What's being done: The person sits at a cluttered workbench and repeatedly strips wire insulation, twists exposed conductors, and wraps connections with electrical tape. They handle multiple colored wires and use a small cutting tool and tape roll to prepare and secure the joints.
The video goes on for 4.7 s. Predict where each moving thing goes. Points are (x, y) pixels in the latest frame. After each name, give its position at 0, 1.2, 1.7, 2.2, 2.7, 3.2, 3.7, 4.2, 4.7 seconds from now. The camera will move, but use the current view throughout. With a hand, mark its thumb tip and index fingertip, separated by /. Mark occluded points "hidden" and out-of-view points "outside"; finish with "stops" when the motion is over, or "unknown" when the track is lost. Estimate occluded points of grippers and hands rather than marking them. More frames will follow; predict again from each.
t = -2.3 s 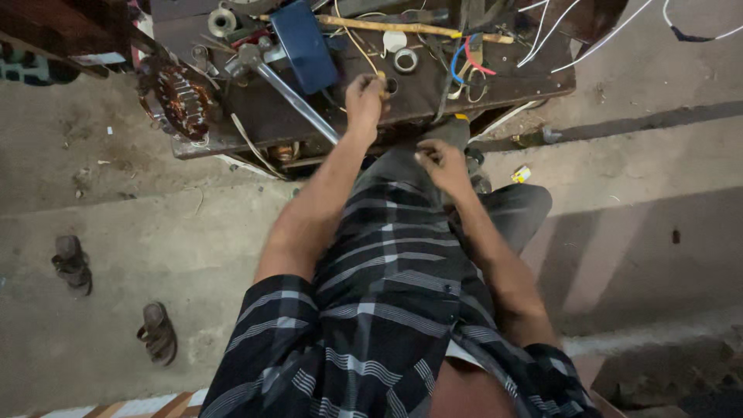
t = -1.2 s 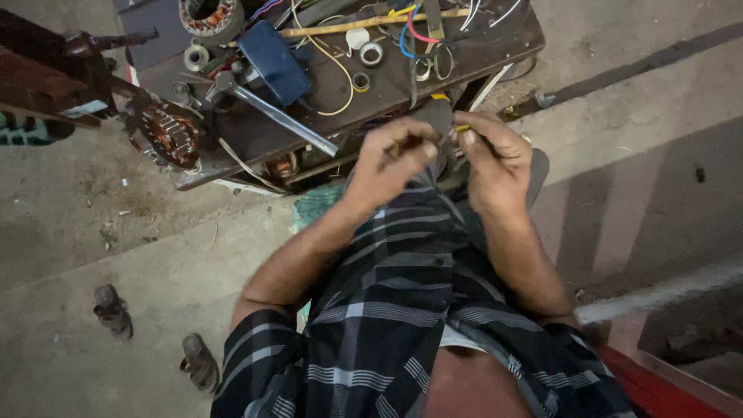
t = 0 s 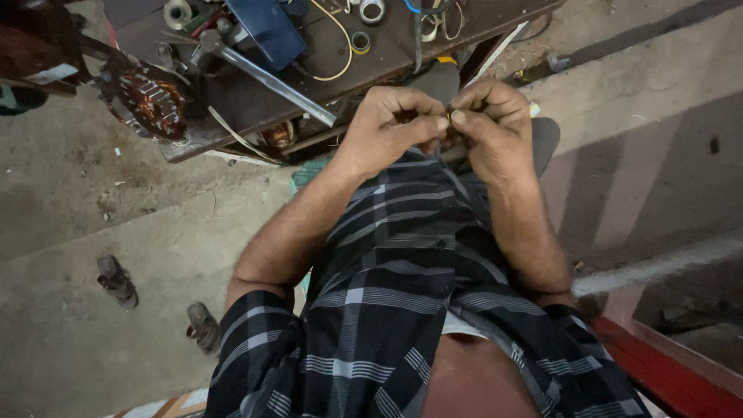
left hand: (441, 123)/(446, 119) (440, 125)/(444, 124) (443, 124)/(446, 126) (437, 123)/(440, 126) (442, 125)/(444, 124) (444, 125)/(445, 127) (434, 123)/(439, 118) (433, 120)/(432, 118) (435, 120)/(428, 109)
right hand: (459, 114)/(462, 105) (453, 116)/(462, 106) (457, 115)/(460, 106) (451, 116)/(461, 106) (453, 115)/(463, 106) (454, 115)/(462, 105) (448, 118)/(459, 109) (446, 118)/(459, 103) (446, 122)/(447, 109)

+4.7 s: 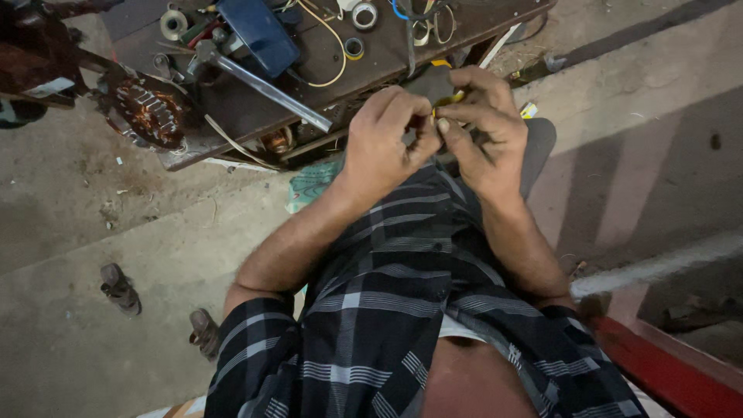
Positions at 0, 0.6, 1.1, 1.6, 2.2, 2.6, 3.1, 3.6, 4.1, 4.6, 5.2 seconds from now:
black tape strip with yellow backing: (443, 104) (441, 114) (435, 108) (438, 119) (439, 117) (443, 118) (445, 123) (447, 119) (446, 109) (454, 102) (540, 51)
left hand: (430, 121)/(422, 110) (433, 126)/(427, 115) (430, 125)/(426, 103) (433, 129)/(429, 109) (436, 126)/(429, 109) (436, 126)/(433, 109) (436, 133)/(438, 109) (441, 134)/(437, 116) (405, 118)/(412, 117) (433, 117)/(432, 102) (518, 51)/(528, 22)
right hand: (441, 122)/(442, 110) (449, 125)/(444, 110) (444, 122)/(440, 103) (449, 130)/(442, 116) (446, 126)/(444, 118) (452, 124)/(447, 116) (455, 126)/(447, 115) (457, 130)/(450, 119) (502, 101)/(495, 102) (482, 118)/(488, 75) (541, 72)/(550, 60)

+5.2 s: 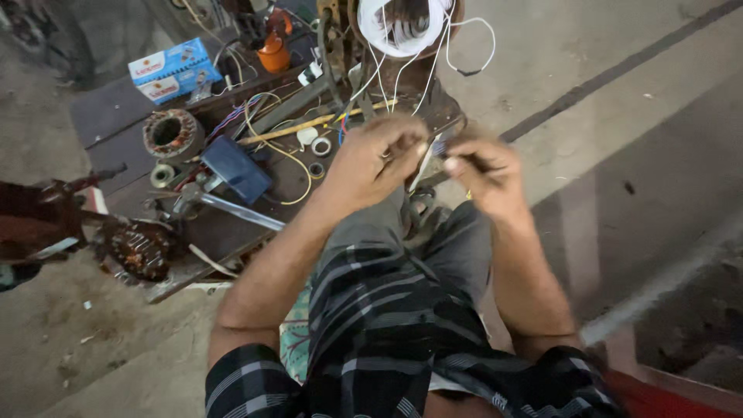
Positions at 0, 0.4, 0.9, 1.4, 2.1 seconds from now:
black tape strip with yellow backing: (440, 149) (504, 86) (536, 85) (541, 82) (511, 106)
white motor lead wire with taped joint: (486, 60) (503, 52) (516, 60) (521, 55) (529, 77)
left hand: (421, 151)/(422, 134) (474, 114)/(482, 79) (496, 118)/(487, 109) (493, 114)/(497, 94) (496, 114)/(495, 91)
right hand: (446, 161)/(448, 153) (516, 91)/(513, 89) (548, 98)/(539, 99) (555, 99)/(548, 94) (523, 118)/(521, 114)

